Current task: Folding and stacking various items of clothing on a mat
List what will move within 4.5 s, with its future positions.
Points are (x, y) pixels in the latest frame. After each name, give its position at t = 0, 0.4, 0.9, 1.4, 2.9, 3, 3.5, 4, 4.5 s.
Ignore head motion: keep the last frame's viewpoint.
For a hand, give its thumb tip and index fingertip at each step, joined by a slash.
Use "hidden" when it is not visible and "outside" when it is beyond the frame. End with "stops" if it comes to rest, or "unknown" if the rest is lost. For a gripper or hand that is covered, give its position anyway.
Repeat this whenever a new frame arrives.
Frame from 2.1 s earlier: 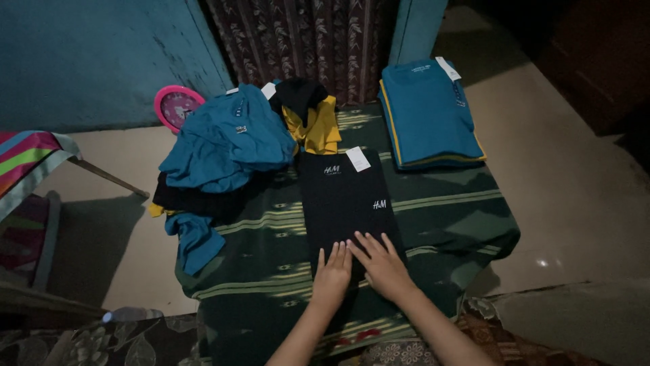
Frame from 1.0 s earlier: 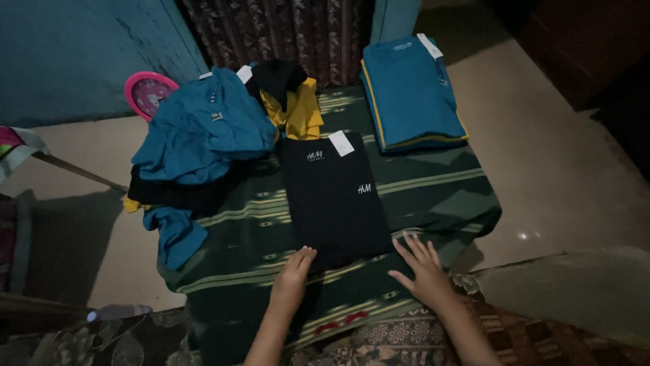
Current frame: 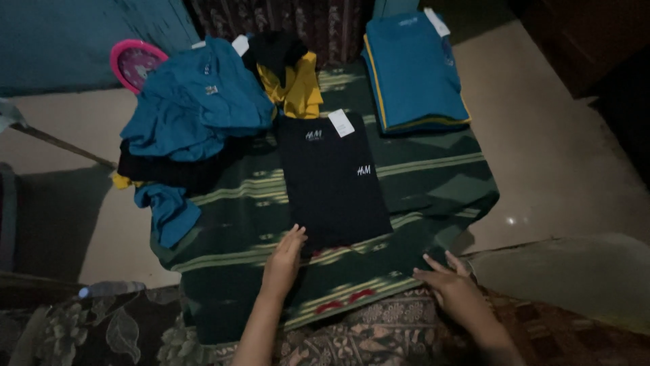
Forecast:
black H&M t-shirt: (333, 180) (333, 180) (333, 180) (333, 180) (333, 180) (334, 190) (341, 188) (344, 186) (385, 130)
left hand: (297, 251)/(304, 238) (294, 251)/(302, 238) (246, 298)/(241, 279) (180, 314)/(192, 321) (288, 219)/(272, 208) (295, 210)/(281, 201) (300, 183)/(289, 190) (305, 195)/(303, 166) (336, 151)/(345, 124)
right hand: (431, 288)/(415, 276) (442, 305)/(424, 295) (408, 304)/(422, 308) (382, 242)/(378, 224) (401, 257)/(391, 238) (398, 238)/(394, 218) (372, 190)/(387, 188) (372, 187)/(369, 164) (410, 145)/(406, 121)

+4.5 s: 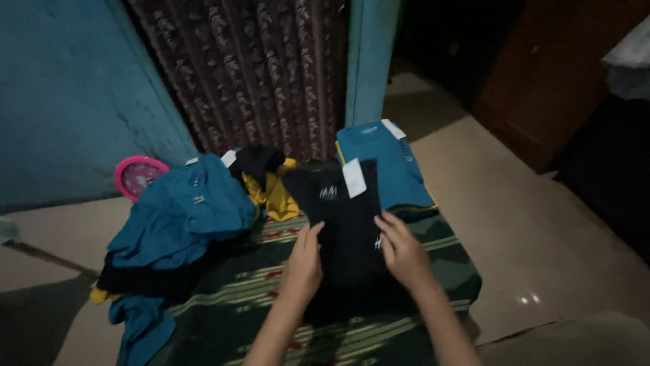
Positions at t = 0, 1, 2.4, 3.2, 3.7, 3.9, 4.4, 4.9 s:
black H&M t-shirt: (349, 240) (394, 135) (383, 158) (387, 161) (382, 158) stops
left hand: (316, 253)/(321, 226) (360, 145)/(364, 120) (355, 172)/(350, 163) (365, 179)/(350, 171) (384, 162)/(372, 150) (390, 173)/(376, 160) (371, 209)/(363, 191) (310, 288)/(317, 269)
right hand: (385, 240)/(377, 219) (425, 130)/(416, 116) (417, 158)/(425, 157) (430, 173)/(438, 168) (399, 157)/(401, 141) (400, 167)/(407, 152) (417, 208)/(422, 195) (355, 246)/(366, 229)

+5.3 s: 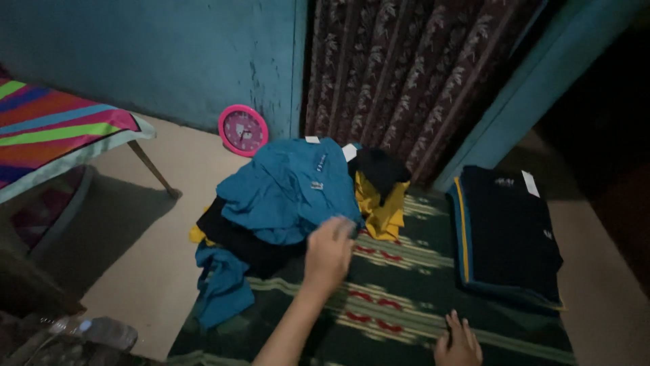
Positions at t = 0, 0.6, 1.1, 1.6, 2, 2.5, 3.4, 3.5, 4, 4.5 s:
left hand: (350, 246)/(349, 226) (319, 223)/(313, 216) (317, 225)/(314, 220) (312, 242)/(315, 239) (318, 215)/(307, 211) (328, 230)/(326, 226) (339, 259)/(340, 255) (332, 275)/(335, 268) (320, 235)/(313, 230) (350, 263)/(342, 263)
right hand: (444, 333)/(446, 319) (451, 339)/(451, 324) (454, 344)/(463, 318) (454, 336)/(455, 325) (455, 340)/(454, 324) (455, 335)/(455, 327) (455, 339)/(457, 323) (455, 339)/(456, 325) stops

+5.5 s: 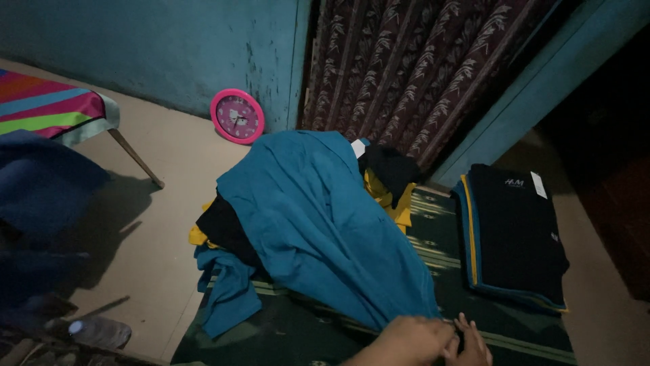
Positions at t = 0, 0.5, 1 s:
teal t-shirt with crocodile logo: (323, 226) (325, 233) (327, 240)
right hand: (436, 339)/(456, 322) (455, 339)/(459, 319) (455, 332)/(456, 326)

